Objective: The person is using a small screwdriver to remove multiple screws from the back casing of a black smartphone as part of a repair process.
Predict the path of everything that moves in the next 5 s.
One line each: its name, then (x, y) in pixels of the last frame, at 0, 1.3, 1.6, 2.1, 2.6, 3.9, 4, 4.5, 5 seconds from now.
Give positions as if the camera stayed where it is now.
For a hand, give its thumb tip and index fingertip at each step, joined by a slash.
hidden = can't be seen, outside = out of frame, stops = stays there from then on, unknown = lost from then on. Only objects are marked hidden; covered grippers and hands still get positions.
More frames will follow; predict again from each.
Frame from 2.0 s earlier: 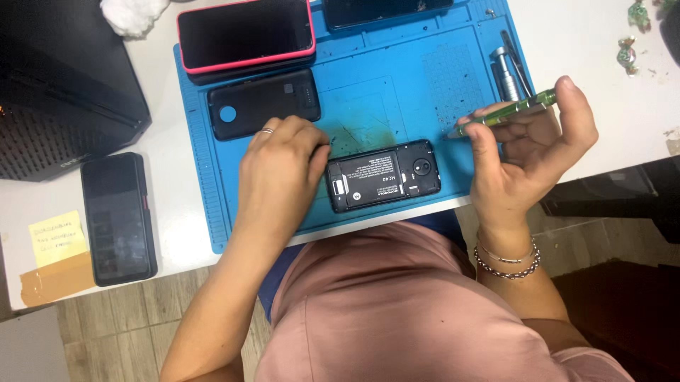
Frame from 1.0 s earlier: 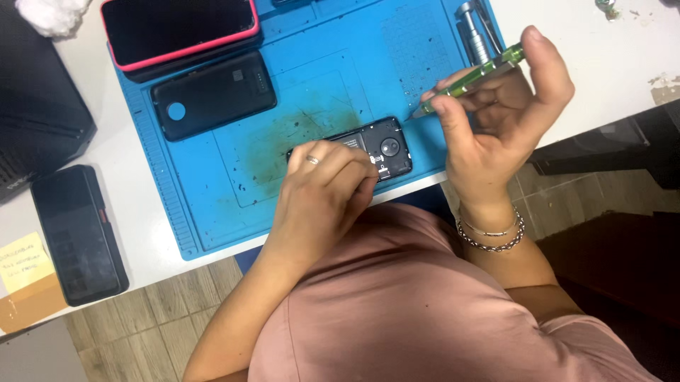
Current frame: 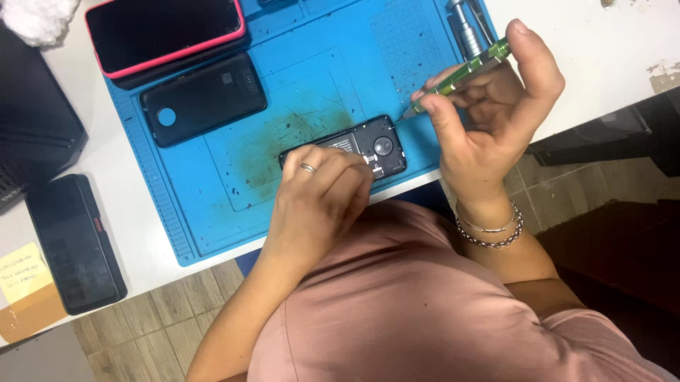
green precision screwdriver: (455, 80) (456, 81) (455, 81) (457, 81) (458, 84) (393, 142) (391, 146) (388, 152) (385, 156)
left hand: (364, 170)/(363, 182) (358, 171)/(362, 188) (350, 164)/(359, 189) (361, 171)/(364, 185) (367, 180)/(367, 170) (359, 187)/(364, 174) stops
right hand: (423, 87)/(515, 34) (421, 89)/(515, 34) (422, 90)/(512, 36) (421, 89)/(516, 35) (425, 90)/(517, 37) (378, 160)/(414, 104) (377, 167)/(411, 115) (371, 179)/(405, 129) (369, 177)/(407, 135)

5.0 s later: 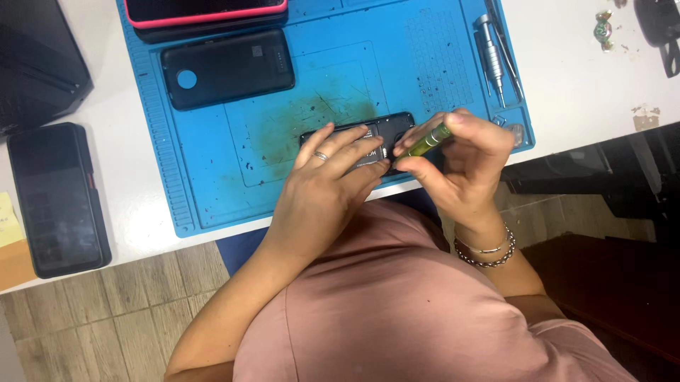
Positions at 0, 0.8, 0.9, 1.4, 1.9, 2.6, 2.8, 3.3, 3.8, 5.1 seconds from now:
green precision screwdriver: (424, 143) (420, 141) (424, 142) (414, 144) (411, 147) (419, 144) (416, 142) (417, 148) (417, 144) (494, 99)
left hand: (379, 175)/(386, 165) (379, 179)/(385, 165) (378, 175)/(386, 165) (376, 178)/(383, 167) (378, 176)/(384, 168) (376, 178)/(385, 165) (376, 176)/(386, 163) (377, 177)/(383, 168) (377, 177)/(384, 168) (308, 95)/(301, 94)
right hand: (399, 164)/(454, 123) (409, 158)/(451, 123) (397, 162)/(453, 124) (416, 159)/(438, 114) (414, 161)/(435, 124) (393, 164)/(449, 119) (394, 166)/(440, 115) (399, 167)/(444, 128) (404, 161)/(446, 125) (464, 107)/(559, 67)

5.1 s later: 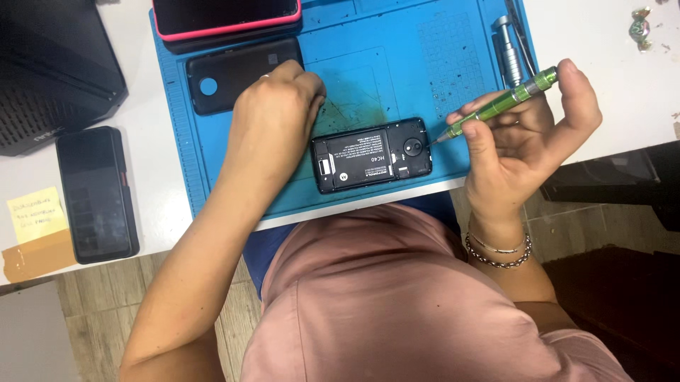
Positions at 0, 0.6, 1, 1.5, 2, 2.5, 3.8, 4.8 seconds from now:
green precision screwdriver: (497, 106) (495, 108) (495, 107) (506, 102) (505, 102) (504, 103) (443, 102) (418, 112)
left hand: (317, 101)/(310, 100) (315, 99)/(306, 108) (302, 110)/(304, 109) (355, 131)/(363, 126) (391, 146)/(397, 146) (394, 148)/(396, 145) (382, 175)/(389, 161) (377, 181)/(380, 164)
right hand: (468, 114)/(565, 74) (464, 115)/(560, 73) (467, 116)/(562, 70) (477, 109)/(579, 65) (481, 110)/(573, 64) (478, 109)/(573, 62) (419, 117)/(483, 61) (401, 126)/(452, 79)

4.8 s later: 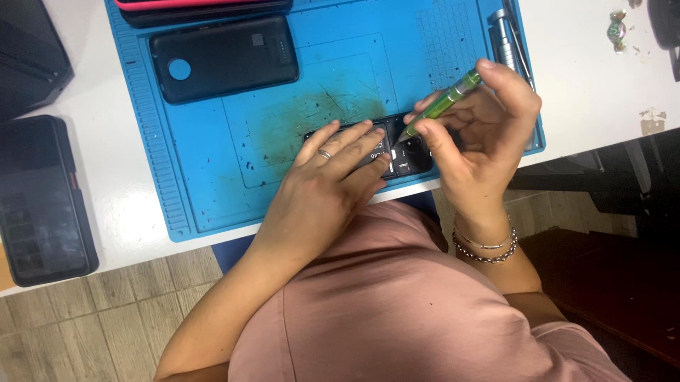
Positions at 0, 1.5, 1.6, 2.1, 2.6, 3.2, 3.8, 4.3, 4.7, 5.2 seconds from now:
green precision screwdriver: (439, 106) (427, 111) (433, 114) (426, 112) (430, 114) (429, 120) (477, 122) (521, 109) (558, 111) (554, 110)
left hand: (384, 179)/(389, 161) (382, 180)/(388, 160) (383, 181)/(386, 161) (382, 181)/(386, 161) (383, 180)/(385, 161) (381, 181)/(388, 161) (380, 182)/(387, 166) (318, 107)/(313, 113) (340, 92)/(333, 97) (447, 146)/(454, 148)
right hand: (417, 121)/(482, 72) (406, 121)/(461, 78) (399, 134)/(467, 85) (408, 129)/(460, 77) (401, 130)/(464, 77) (404, 131)/(460, 83) (462, 120)/(544, 99) (510, 107)/(602, 75) (548, 112)/(644, 79) (543, 107)/(624, 72)

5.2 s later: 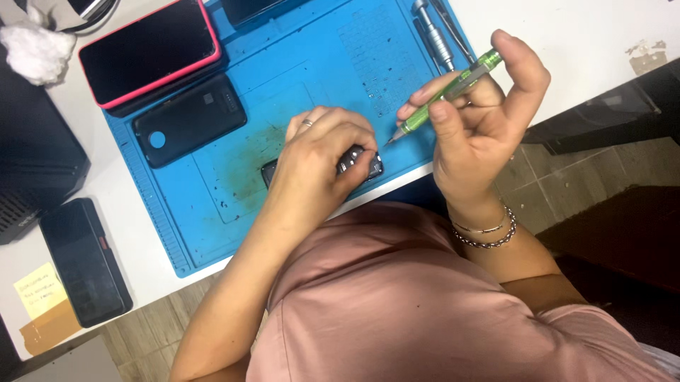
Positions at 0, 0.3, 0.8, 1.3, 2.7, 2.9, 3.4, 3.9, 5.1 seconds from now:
left hand: (372, 152)/(373, 154) (378, 146)/(378, 151) (374, 155)/(377, 148) (369, 136)/(368, 146) (362, 144)/(356, 158) (369, 143)/(357, 160) (368, 150)/(359, 164) (362, 155)/(354, 164) (374, 155)/(372, 155)

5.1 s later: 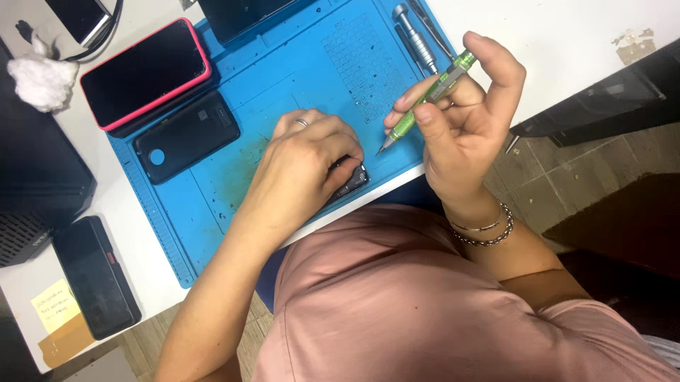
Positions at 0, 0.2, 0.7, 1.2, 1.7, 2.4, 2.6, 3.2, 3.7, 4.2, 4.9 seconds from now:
green precision screwdriver: (427, 102) (429, 101) (427, 100) (425, 100) (423, 100) (372, 114) (368, 116) (354, 135) (344, 134) (354, 130) (341, 142)
left hand: (361, 161)/(360, 161) (362, 163)/(360, 164) (362, 166)/(359, 162) (351, 168)/(358, 164) (353, 175)/(356, 167) (342, 189)/(347, 181) (339, 191)/(344, 183) (337, 195)/(344, 181) stops
right hand: (421, 105)/(470, 43) (421, 104)/(471, 42) (421, 103)/(470, 41) (419, 102)/(468, 42) (418, 102)/(467, 42) (360, 123)/(384, 71) (355, 123)/(378, 71) (354, 146)/(369, 110) (355, 144)/(355, 107) (343, 147)/(368, 95) (353, 150)/(345, 116)

